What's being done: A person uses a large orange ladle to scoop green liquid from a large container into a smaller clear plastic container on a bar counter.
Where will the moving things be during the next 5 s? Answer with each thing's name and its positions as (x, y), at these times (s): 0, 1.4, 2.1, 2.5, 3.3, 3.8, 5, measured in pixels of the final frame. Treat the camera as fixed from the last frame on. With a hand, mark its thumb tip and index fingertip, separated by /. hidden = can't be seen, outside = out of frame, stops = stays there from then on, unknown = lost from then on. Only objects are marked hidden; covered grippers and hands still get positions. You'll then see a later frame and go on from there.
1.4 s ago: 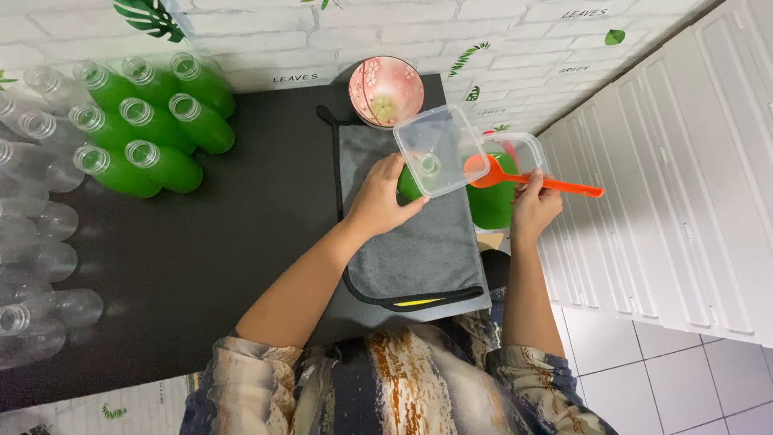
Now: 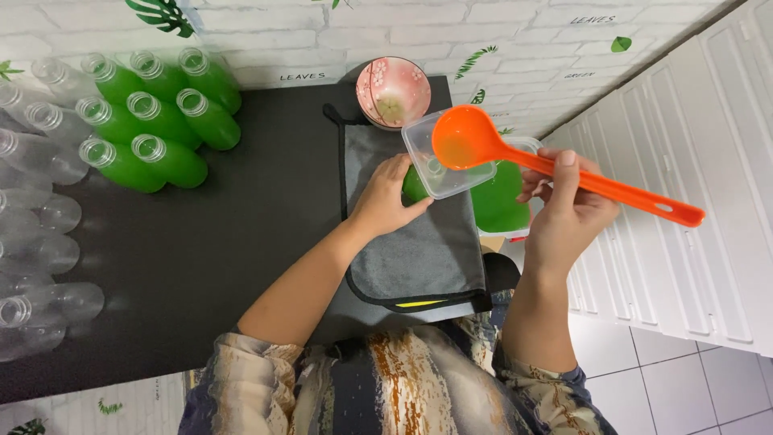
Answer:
large orange ladle: (531, 161) (515, 168) (511, 177) (503, 188) (519, 183) (527, 183) (527, 153)
right hand: (566, 150)/(544, 153) (532, 189)/(522, 176) (508, 173)/(508, 173) (485, 190)/(490, 189) (528, 174)/(520, 183) (543, 175)/(531, 182) (552, 132)/(528, 147)

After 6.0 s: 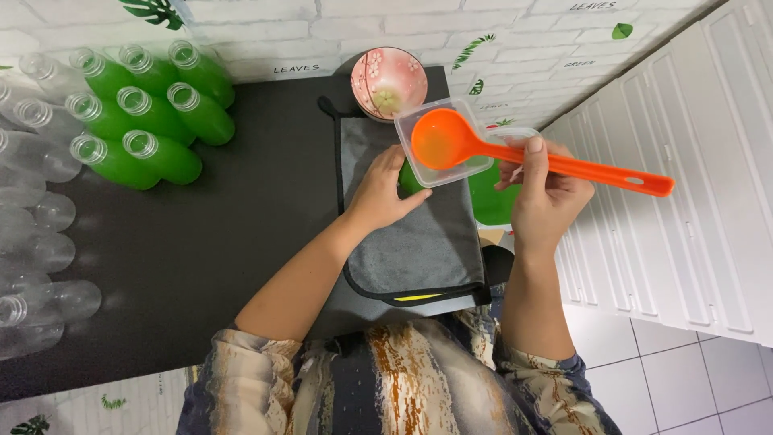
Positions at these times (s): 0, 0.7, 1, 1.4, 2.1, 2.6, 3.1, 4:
large orange ladle: (517, 156) (519, 161) (520, 164) (517, 159) (503, 168) (510, 164) (524, 165) (511, 178)
right hand: (534, 138)/(514, 146) (541, 146)/(520, 148) (543, 152)/(523, 153) (536, 145)/(517, 147) (515, 165)/(502, 161) (530, 168)/(520, 173) (531, 160)/(528, 163) (496, 171)/(496, 173)

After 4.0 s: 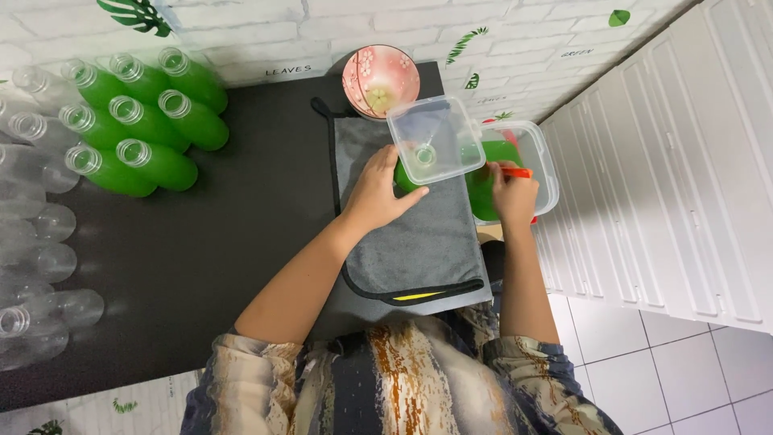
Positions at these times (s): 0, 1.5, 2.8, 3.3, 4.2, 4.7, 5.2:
large orange ladle: (510, 172) (523, 168) (601, 152) (527, 146) (506, 149) (512, 151) (519, 154)
right hand: (494, 165)/(495, 167) (538, 159)/(524, 167) (633, 141)/(598, 153) (556, 124)/(532, 140) (526, 133)/(507, 139) (537, 133)/(514, 140) (545, 139)/(522, 144)

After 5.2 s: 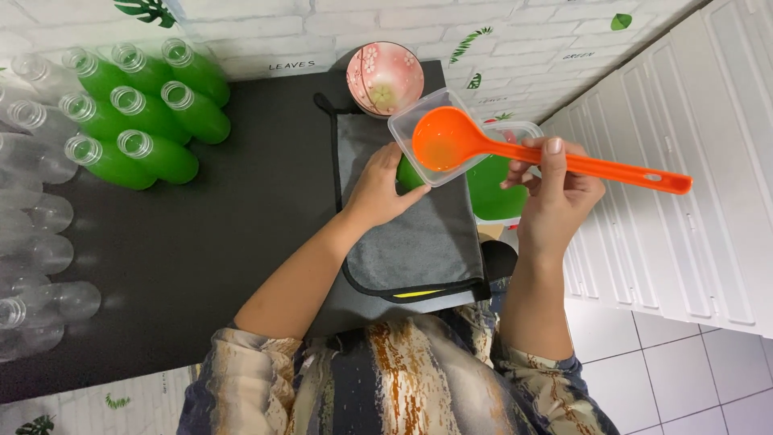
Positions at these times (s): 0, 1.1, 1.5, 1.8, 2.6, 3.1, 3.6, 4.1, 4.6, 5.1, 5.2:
large orange ladle: (524, 153) (524, 156) (524, 157) (525, 157) (523, 163) (519, 173) (577, 143) (500, 172) (503, 171) (508, 166) (513, 167)
right hand: (551, 139)/(527, 143) (552, 145)/(528, 146) (553, 146)/(530, 147) (552, 147)/(531, 150) (550, 155)/(528, 154) (536, 173)/(519, 168) (612, 147)/(585, 143) (482, 165)/(485, 167) (486, 166)/(486, 166) (497, 161)/(499, 171) (517, 158)/(511, 167)

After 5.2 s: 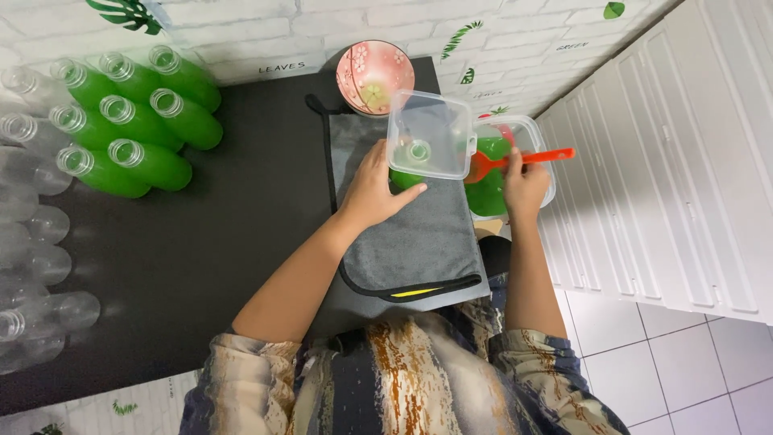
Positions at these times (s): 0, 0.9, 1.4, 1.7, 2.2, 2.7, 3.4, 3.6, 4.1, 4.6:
large orange ladle: (510, 161) (549, 153) (568, 130) (533, 137) (527, 134) (525, 134) (519, 140) (515, 141) (507, 149) (531, 153)
right hand: (513, 151)/(507, 160) (575, 145)/(556, 154) (610, 112)/(570, 127) (567, 120)/(539, 128) (558, 124)/(531, 121) (557, 125)/(531, 121) (550, 139)/(528, 129) (547, 144)/(527, 130) (533, 159)/(517, 144) (561, 170)/(547, 152)

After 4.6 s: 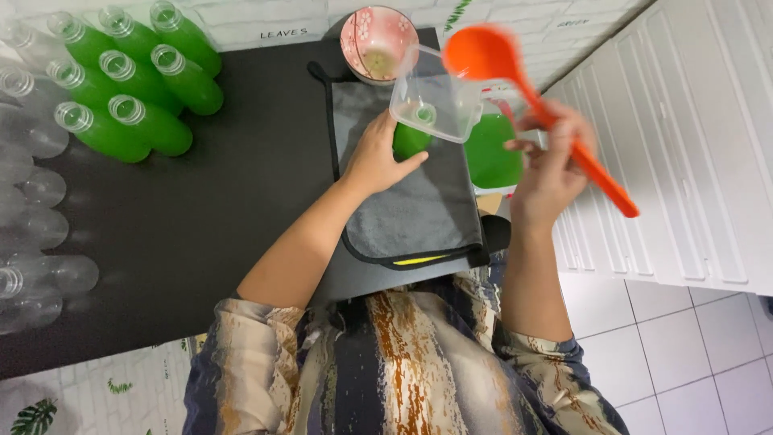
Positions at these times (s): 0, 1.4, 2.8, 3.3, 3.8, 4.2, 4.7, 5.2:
large orange ladle: (536, 106) (541, 136) (503, 122) (487, 122) (478, 109) (496, 69) (433, 34) (424, 40)
clear square plastic funnel container: (436, 94) (435, 93) (431, 94) (428, 96) (423, 94) (405, 82) (375, 68) (384, 72)
left hand: (427, 156)/(408, 100) (429, 152)/(412, 112) (425, 153)/(407, 113) (426, 153)/(408, 112) (423, 146)/(407, 111) (408, 134)/(385, 101) (385, 124)/(358, 91) (387, 125)/(367, 91)
right hand: (566, 121)/(551, 106) (558, 128)/(543, 132) (519, 133)/(507, 122) (500, 132)/(489, 124) (492, 119)/(480, 110) (526, 63)/(505, 61) (444, 16)/(434, 31) (431, 41)/(433, 47)

